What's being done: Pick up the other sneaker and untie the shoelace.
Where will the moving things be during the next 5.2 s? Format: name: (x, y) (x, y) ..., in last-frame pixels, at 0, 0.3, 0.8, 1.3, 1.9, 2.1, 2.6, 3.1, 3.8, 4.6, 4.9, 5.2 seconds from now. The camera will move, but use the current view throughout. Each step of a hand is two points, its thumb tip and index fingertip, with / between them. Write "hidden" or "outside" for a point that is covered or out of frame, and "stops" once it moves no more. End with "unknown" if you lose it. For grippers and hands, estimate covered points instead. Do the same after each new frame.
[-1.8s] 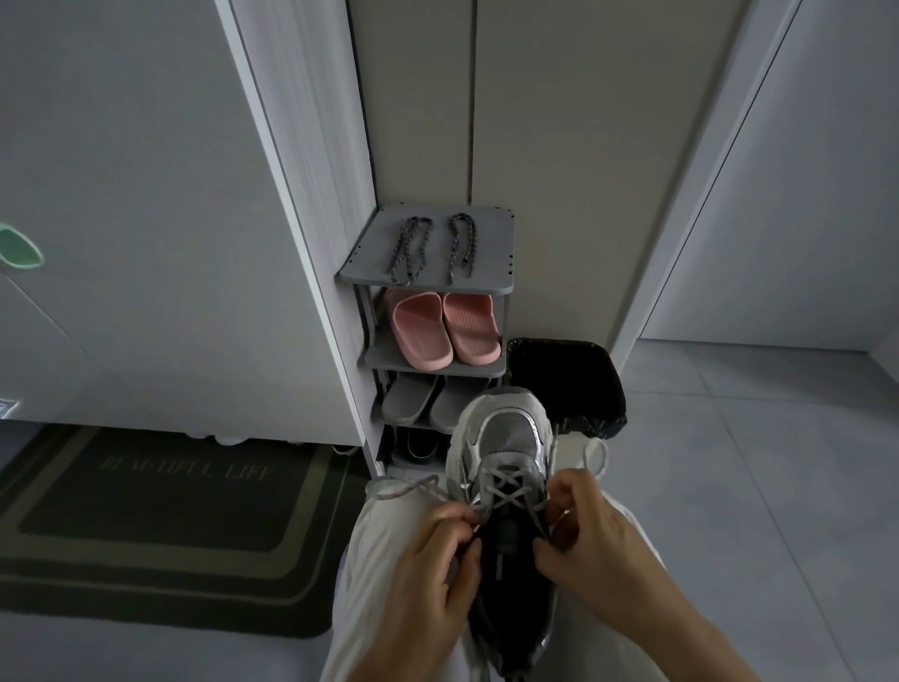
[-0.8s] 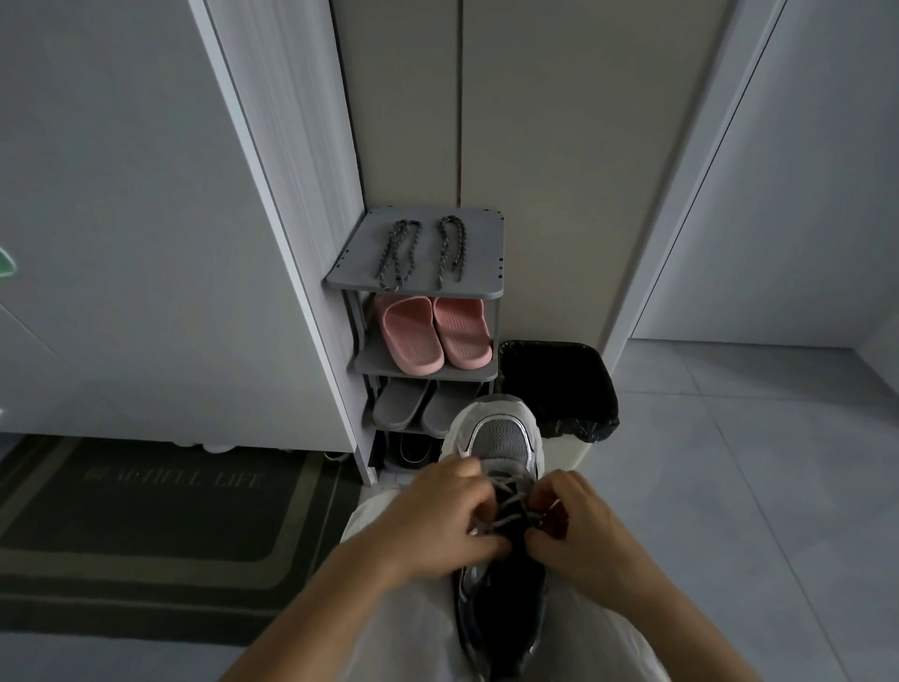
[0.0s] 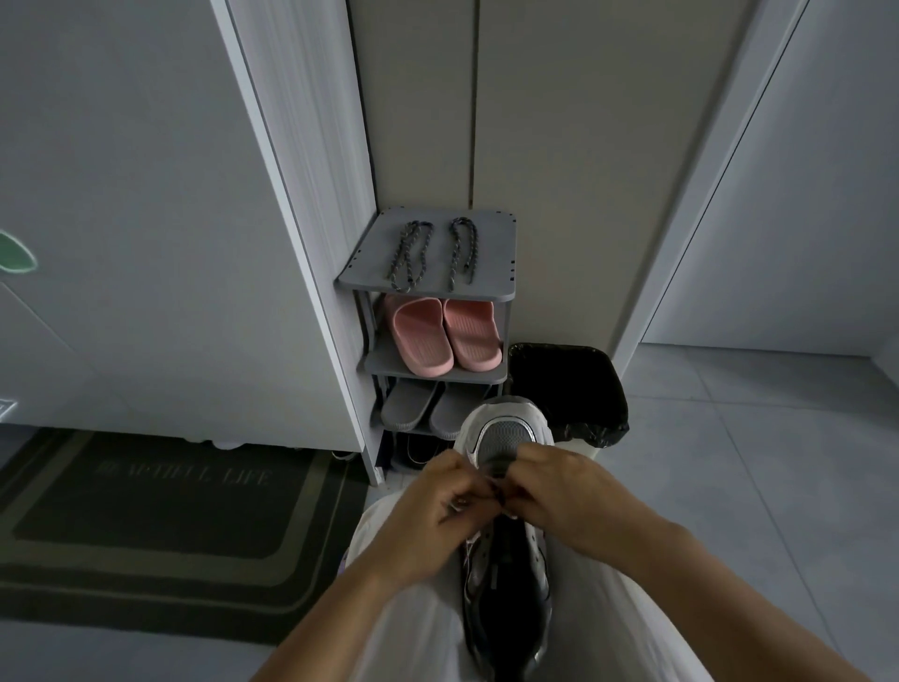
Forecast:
light grey shoelace: (499, 492) (490, 503) (523, 500) (496, 497) (456, 495) (475, 494) (508, 479) (513, 486) (497, 486) (496, 484) (495, 490) (521, 488)
left hand: (503, 505)/(501, 513) (424, 475)/(422, 478) (514, 499)/(498, 507) (452, 493)/(452, 474) (346, 487)/(337, 495) (383, 507)/(386, 500) (516, 527)/(524, 501) (528, 508)/(531, 506) (498, 516)/(456, 446) (486, 523)/(477, 519) (469, 522)/(462, 522) (477, 524)/(465, 532)
right hand: (496, 484)/(503, 472) (547, 500)/(548, 508) (544, 547)/(564, 519) (533, 549)/(549, 536) (543, 547)/(557, 539) (535, 545)/(549, 520) (543, 507)/(543, 516) (541, 510)/(546, 517) (514, 503)/(509, 490) (500, 498)/(507, 469) (525, 496)/(537, 502) (644, 499)/(642, 499)

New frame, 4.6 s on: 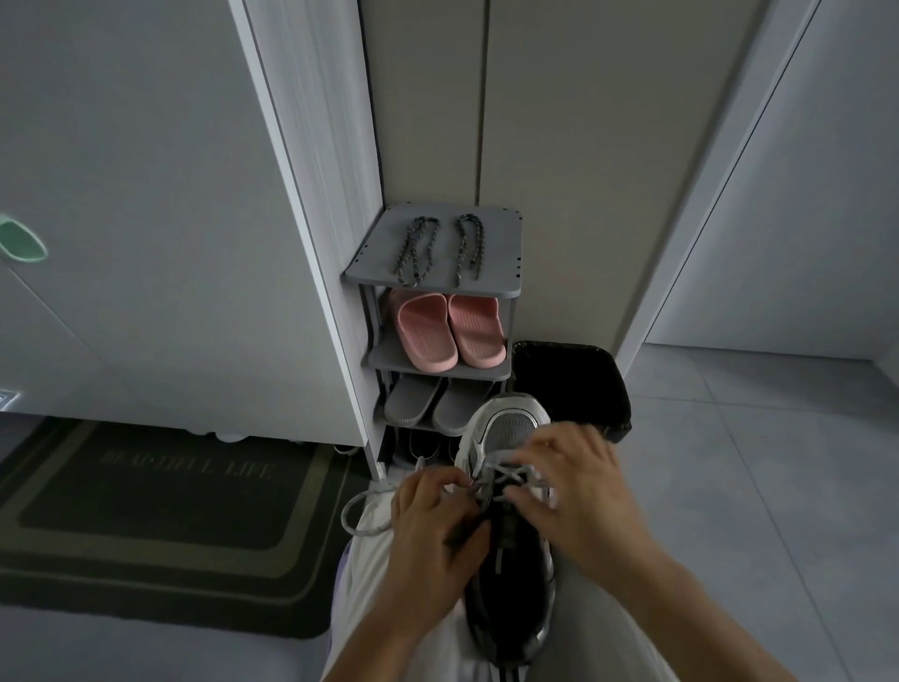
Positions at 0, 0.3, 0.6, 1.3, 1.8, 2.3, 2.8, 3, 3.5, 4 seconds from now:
light grey shoelace: (500, 478) (500, 484) (525, 483) (537, 493) (479, 485) (493, 479) (518, 486) (505, 496) (539, 488) (532, 488)
left hand: (490, 516)/(481, 512) (473, 514)/(466, 515) (481, 517)/(469, 524) (489, 527)/(479, 539) (482, 530)/(479, 519) (482, 524)/(486, 489) (480, 528)/(484, 525) (489, 552)/(483, 561) (514, 502)/(517, 490) (538, 507)/(517, 491)
right hand: (504, 491)/(511, 463) (530, 490)/(541, 496) (647, 496)/(645, 495) (667, 492)/(680, 509) (496, 531)/(493, 471) (492, 516)/(503, 529) (606, 453)/(599, 450) (529, 495)/(556, 476) (545, 525)/(555, 482) (533, 529)/(541, 493)

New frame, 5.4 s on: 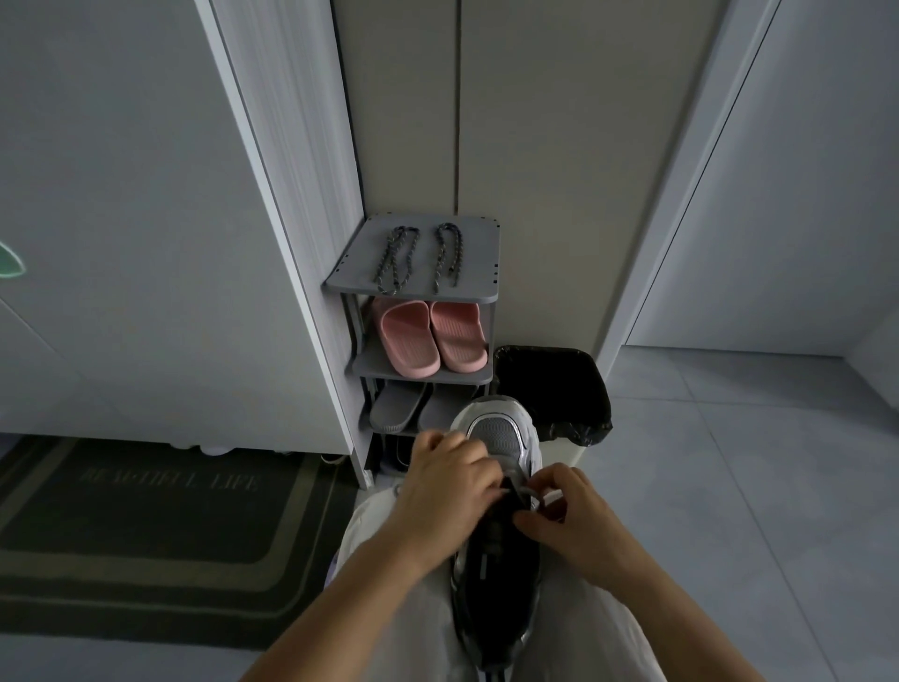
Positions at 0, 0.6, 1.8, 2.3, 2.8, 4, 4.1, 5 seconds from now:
light grey shoelace: (520, 492) (482, 481) (516, 478) stops
left hand: (504, 489)/(490, 495) (445, 481)/(440, 465) (513, 508)/(503, 491) (509, 492)/(509, 489) (517, 483)/(522, 478) stops
right hand: (513, 513)/(524, 489) (513, 518)/(529, 492) (529, 479)/(529, 491) (524, 486)/(520, 485) (527, 477)/(531, 492) (531, 496)/(522, 493) (532, 493)/(526, 496) (516, 487)/(527, 497)

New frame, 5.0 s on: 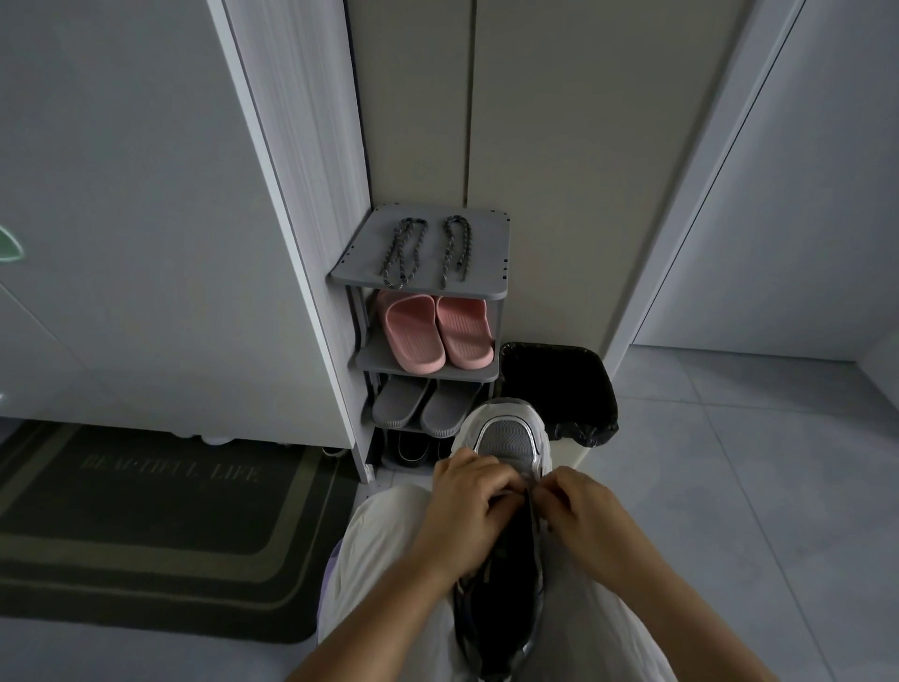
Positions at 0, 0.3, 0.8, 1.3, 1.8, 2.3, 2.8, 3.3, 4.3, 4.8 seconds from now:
light grey shoelace: (527, 485) (526, 496) (529, 500) (531, 492) (499, 484) (480, 478) (483, 479) (531, 474) (561, 473) (486, 482)
left hand: (525, 490)/(528, 482) (522, 493)/(521, 478) (521, 499)/(518, 495) (526, 491)/(544, 496) (474, 487)/(476, 493) (485, 512)/(468, 458) (483, 519)/(472, 468) stops
right hand: (523, 492)/(533, 501) (525, 519)/(530, 497) (527, 510)/(529, 496) (536, 498)/(537, 492) (525, 509)/(522, 489) (500, 478)/(510, 486) (488, 492)/(503, 491) (583, 476)/(581, 463) (624, 467)/(620, 472) (490, 504)/(504, 501)

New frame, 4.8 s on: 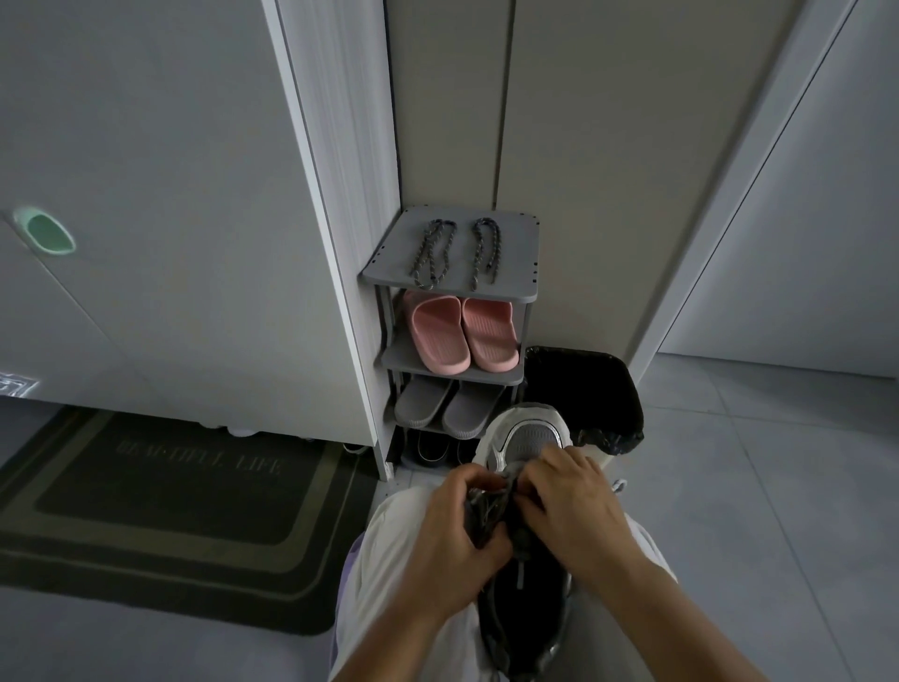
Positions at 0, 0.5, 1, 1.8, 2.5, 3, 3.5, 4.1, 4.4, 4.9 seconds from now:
light grey shoelace: (514, 485) (605, 491) (511, 481) (523, 491) (556, 494) (549, 483) (542, 477) (534, 490) (552, 499) (570, 498)
left hand: (511, 527)/(502, 475) (512, 525)/(502, 479) (513, 493)/(511, 473) (527, 526)/(529, 488) (519, 516)/(524, 484) (539, 498)/(523, 441) (524, 494)/(515, 466) (517, 495)/(507, 460) (531, 508)/(543, 481) (566, 500)/(569, 479)
right hand: (518, 507)/(532, 505) (695, 510)/(704, 506) (518, 496)/(523, 488) (528, 537)/(534, 525) (566, 491)/(587, 507) (561, 480)/(569, 482) (546, 480)/(552, 474) (543, 500)/(555, 502) (567, 515)/(575, 513) (538, 488)/(545, 494)

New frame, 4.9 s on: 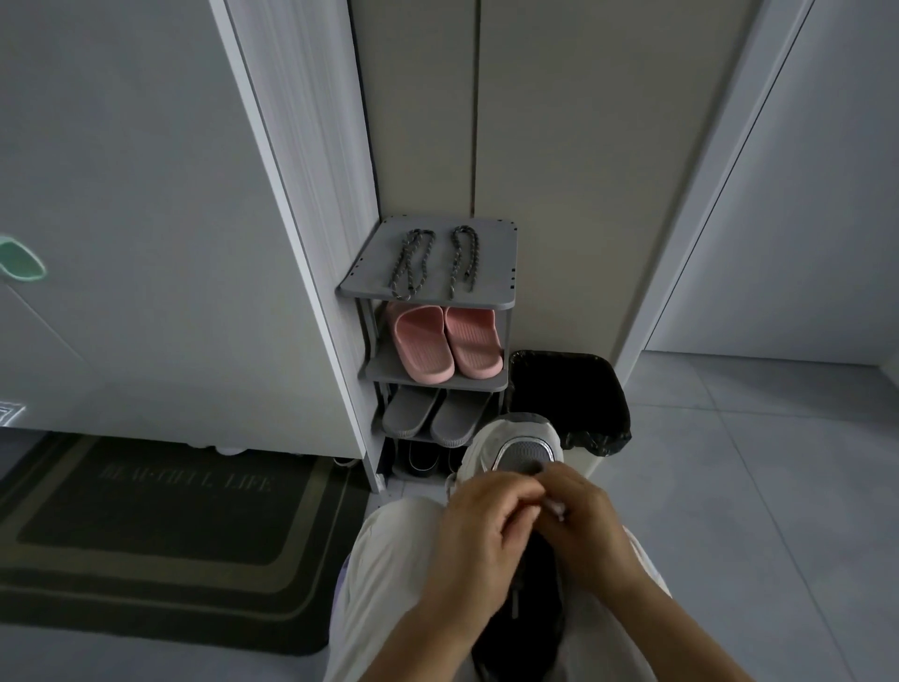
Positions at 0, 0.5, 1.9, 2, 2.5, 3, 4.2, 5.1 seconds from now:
light grey shoelace: (548, 506) (550, 500) (522, 499) (524, 505) (585, 508) (511, 490) (549, 521) (518, 514)
left hand: (543, 509)/(546, 487) (506, 516)/(490, 489) (519, 523)/(490, 495) (516, 517)/(495, 493) (463, 476)/(458, 476) (473, 503)/(463, 477) (499, 532)/(502, 488) (488, 507)/(493, 479)
right hand: (518, 497)/(525, 502) (586, 486)/(588, 484) (535, 508)/(553, 526) (540, 513)/(559, 530) (678, 484)/(691, 499) (512, 521)/(536, 468) (562, 528)/(586, 550) (517, 532)/(535, 545)

